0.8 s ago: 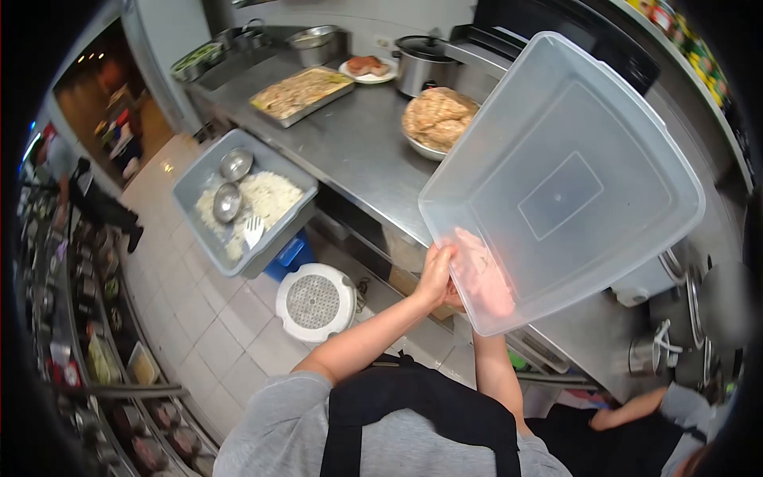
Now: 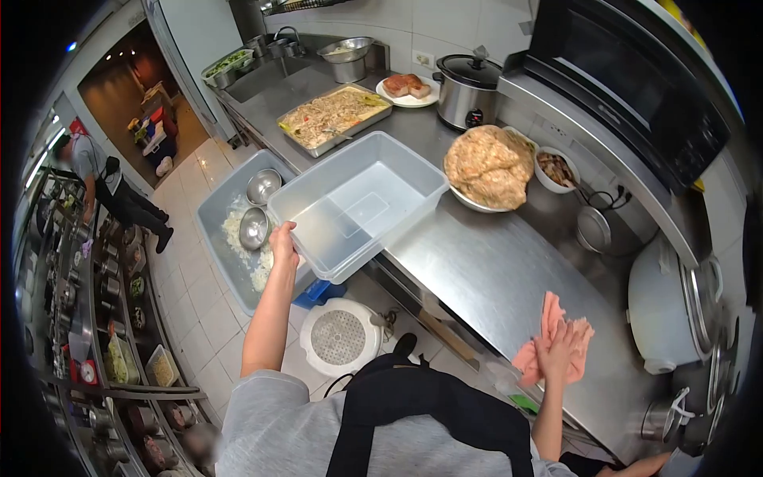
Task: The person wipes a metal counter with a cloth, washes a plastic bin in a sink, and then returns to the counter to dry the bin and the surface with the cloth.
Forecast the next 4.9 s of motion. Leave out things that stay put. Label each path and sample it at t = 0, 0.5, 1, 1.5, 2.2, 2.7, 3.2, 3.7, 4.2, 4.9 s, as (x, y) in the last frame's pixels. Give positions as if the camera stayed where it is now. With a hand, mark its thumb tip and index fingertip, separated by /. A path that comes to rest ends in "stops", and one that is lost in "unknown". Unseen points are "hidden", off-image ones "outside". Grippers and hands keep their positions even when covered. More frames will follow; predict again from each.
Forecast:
translucent plastic bin: (358, 203) (350, 194) (355, 194) (360, 192) (403, 165) stops
pink cloth: (554, 343) (553, 335) (565, 331) stops
metal bowl heaped with minced meat: (489, 169) (489, 169) (489, 169) (496, 181) (528, 218) (528, 220) (528, 222) (525, 214) (531, 214) (538, 189)
small round metal pan: (594, 229) (594, 229) (594, 229) (594, 229) (594, 229) (594, 229) (594, 229) (594, 229) (592, 228) (608, 276)
left hand: (292, 222)/(291, 222) (281, 194)/(282, 196) (285, 194)/(287, 196) (288, 194)/(292, 197) (337, 153)/(332, 163) (337, 117)/(339, 119) (307, 137)/(309, 134) (307, 124)/(308, 113) (505, 245)/(493, 227) (520, 218)/(509, 200)
right hand: (545, 339)/(565, 322) (541, 335)/(562, 317) (498, 225)/(493, 224) (518, 214)/(518, 217) (551, 251)/(554, 254) (553, 252)/(554, 254) (552, 252)/(551, 249) (556, 249)/(553, 254) (599, 246)/(601, 247) (613, 295)/(616, 296)

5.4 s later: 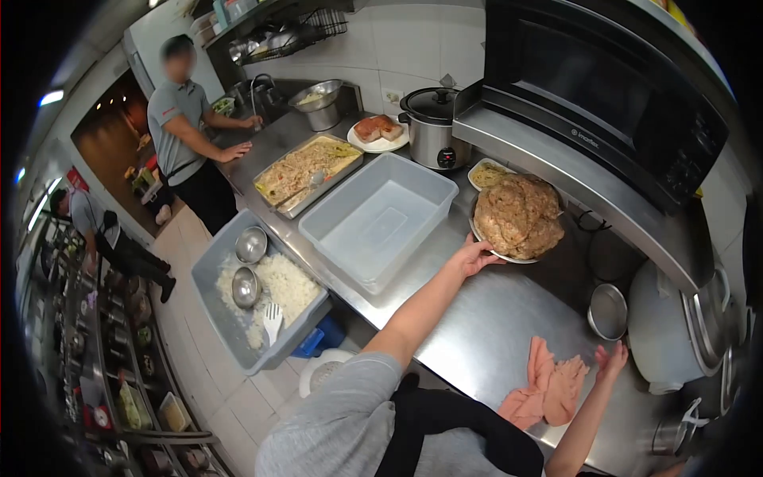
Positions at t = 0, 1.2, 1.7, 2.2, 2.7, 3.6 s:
pink cloth: (545, 386) (390, 298) (559, 418) (581, 455) outside hidden
left hand: (492, 247)/(481, 229) (367, 279)/(361, 264) (357, 299)/(353, 296) (363, 309)/(351, 289) unknown
right hand: (619, 340)/(620, 341) (382, 311)/(392, 287) (577, 407)/(589, 398) (609, 414)/(626, 403) (607, 437)/(627, 427) outside

